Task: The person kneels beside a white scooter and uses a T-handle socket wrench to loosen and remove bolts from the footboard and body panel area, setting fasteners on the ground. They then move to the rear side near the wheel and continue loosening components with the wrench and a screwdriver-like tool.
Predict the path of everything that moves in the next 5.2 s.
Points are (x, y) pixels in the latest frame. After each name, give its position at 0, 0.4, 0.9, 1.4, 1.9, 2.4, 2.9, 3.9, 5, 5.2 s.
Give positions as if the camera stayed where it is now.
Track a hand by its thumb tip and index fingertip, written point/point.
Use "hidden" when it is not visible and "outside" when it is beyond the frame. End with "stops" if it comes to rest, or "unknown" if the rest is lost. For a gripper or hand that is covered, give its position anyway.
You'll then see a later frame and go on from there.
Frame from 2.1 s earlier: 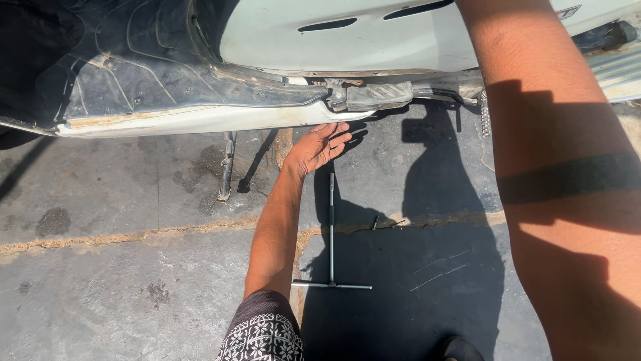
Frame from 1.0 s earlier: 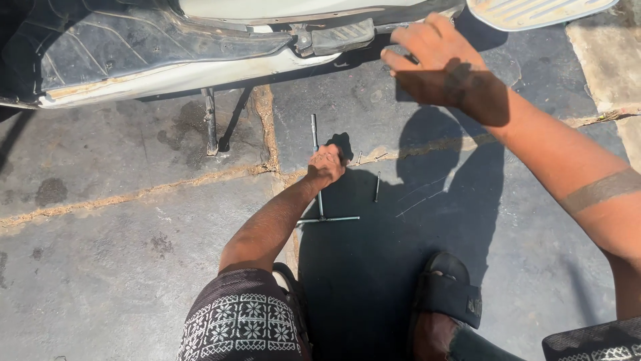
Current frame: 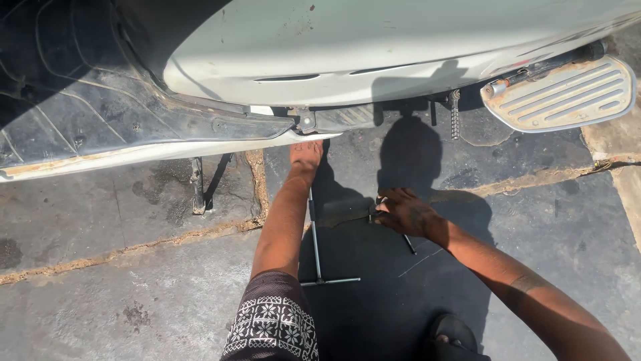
T-handle socket wrench: (314, 236) (314, 236) (314, 236) (314, 236) (314, 236) (330, 221) (391, 201) (420, 159) stops
left hand: (318, 142)/(315, 135) (334, 169)/(335, 158) (327, 148)/(311, 117) (318, 137)/(289, 138) (259, 124)/(239, 143) (340, 162)/(338, 124) (367, 177)/(358, 150) (425, 160)/(416, 156) (429, 155)/(413, 164) (429, 155)/(411, 162)
right hand: (378, 220)/(379, 205) (363, 184)/(359, 176) (355, 135)/(348, 119) (367, 178)/(368, 173) (321, 271)/(343, 268) (327, 253)/(338, 244) (432, 212)/(386, 213) (433, 175)/(422, 175) (413, 182)/(415, 178) (411, 190)/(423, 182)

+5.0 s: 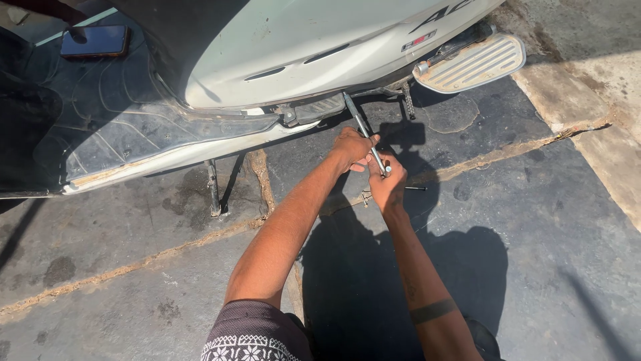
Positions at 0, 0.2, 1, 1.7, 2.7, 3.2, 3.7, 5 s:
left hand: (379, 135)/(371, 147) (379, 135)/(369, 146) (373, 135)/(365, 146) (372, 127)/(370, 136) (369, 125)/(368, 139) (370, 122)/(370, 135) (375, 121)/(376, 134) (359, 107)/(348, 119)
right hand: (369, 157)/(372, 155) (370, 164)/(378, 157) (389, 180)/(387, 180) (423, 162)/(466, 144) (389, 177)/(380, 183) (387, 172)/(383, 175) (385, 171)/(389, 167) (374, 158)/(365, 156)

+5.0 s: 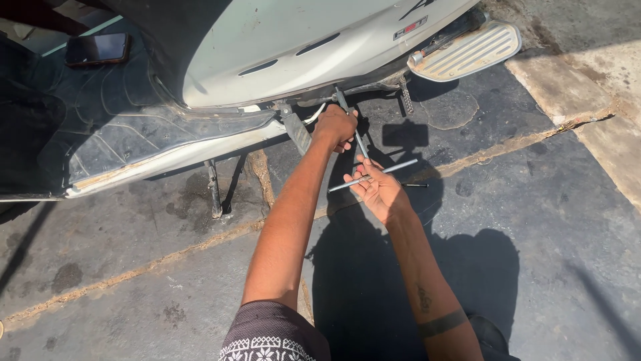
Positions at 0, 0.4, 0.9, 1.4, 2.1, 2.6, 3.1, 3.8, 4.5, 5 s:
T-handle socket wrench: (359, 140) (357, 140) (357, 137) (362, 135) (370, 139) (370, 134) (363, 121) (354, 112) (364, 115) (379, 101)
left hand: (352, 111)/(341, 124) (359, 118)/(351, 129) (366, 123)/(363, 130) (356, 107)/(344, 107) (366, 123)/(369, 134) (380, 130)/(381, 143) (371, 116)/(368, 127) (358, 98)/(359, 109) (371, 115)/(369, 124) (384, 104)/(380, 111)
right hand: (368, 161)/(359, 160) (366, 159)/(358, 155) (367, 173)/(371, 145) (392, 176)/(382, 176) (387, 178)/(393, 170) (399, 173)/(401, 169) (387, 164)/(389, 161) (369, 144)/(379, 142) (384, 140)/(372, 138) (399, 118)/(386, 117)

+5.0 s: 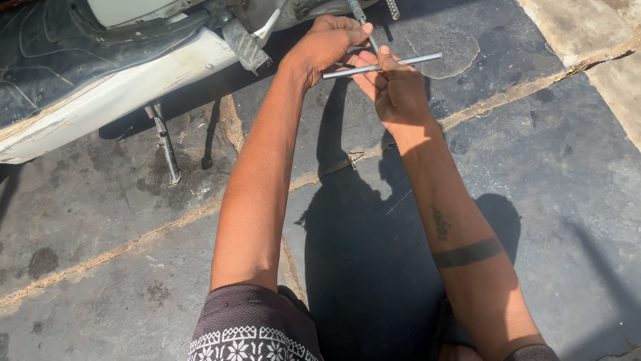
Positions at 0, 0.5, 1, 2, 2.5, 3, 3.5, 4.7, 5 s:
T-handle socket wrench: (365, 25) (371, 18) outside outside outside outside outside outside outside
left hand: (370, 27)/(367, 39) (321, 64)/(307, 43) (289, 54)/(280, 37) (252, 55)/(248, 44) (271, 56)/(270, 36) (288, 57)/(289, 46) (324, 63)/(299, 52) (486, 28)/outside (494, 26)/outside
right hand: (389, 46)/(375, 47) (391, 69)/(394, 46) (422, 30)/outside (507, 7)/(512, 11) (488, 11)/(481, 14) outside outside outside outside

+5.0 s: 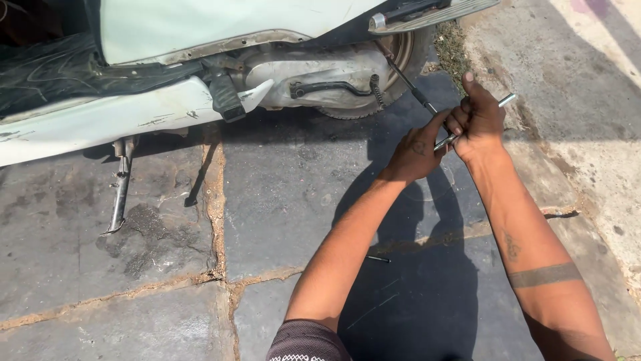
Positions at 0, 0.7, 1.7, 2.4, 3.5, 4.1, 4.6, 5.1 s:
T-handle socket wrench: (425, 103) (438, 98) (438, 103) (439, 100) (426, 116) (428, 120) (425, 112) (424, 107)
left hand: (449, 142)/(451, 98) (457, 143)/(450, 107) (456, 147)/(447, 121) (456, 148)/(449, 127) (452, 141)/(446, 138) (452, 153)/(450, 146) (453, 145)/(448, 141) (462, 142)/(456, 143)
right hand: (479, 66)/(481, 94) (455, 94)/(479, 101) (460, 96)/(487, 108) (458, 102)/(481, 111) (488, 77)/(465, 89) (474, 66)/(458, 81) (475, 60)/(454, 80) (371, 108)/(370, 128)

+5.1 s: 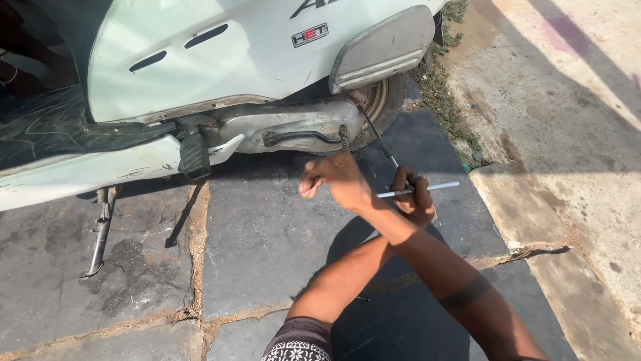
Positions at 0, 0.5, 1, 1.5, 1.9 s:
T-handle socket wrench: (390, 156) (393, 156) (396, 170) (400, 170) (394, 169)
left hand: (429, 189)/(425, 189) (412, 183)/(405, 174) (399, 178)/(398, 167) (408, 168)/(410, 179) (413, 172)/(409, 179)
right hand: (327, 169)/(329, 186) (399, 194)/(398, 218) (402, 201)/(407, 192) (416, 203)/(412, 196) (411, 207)/(433, 200)

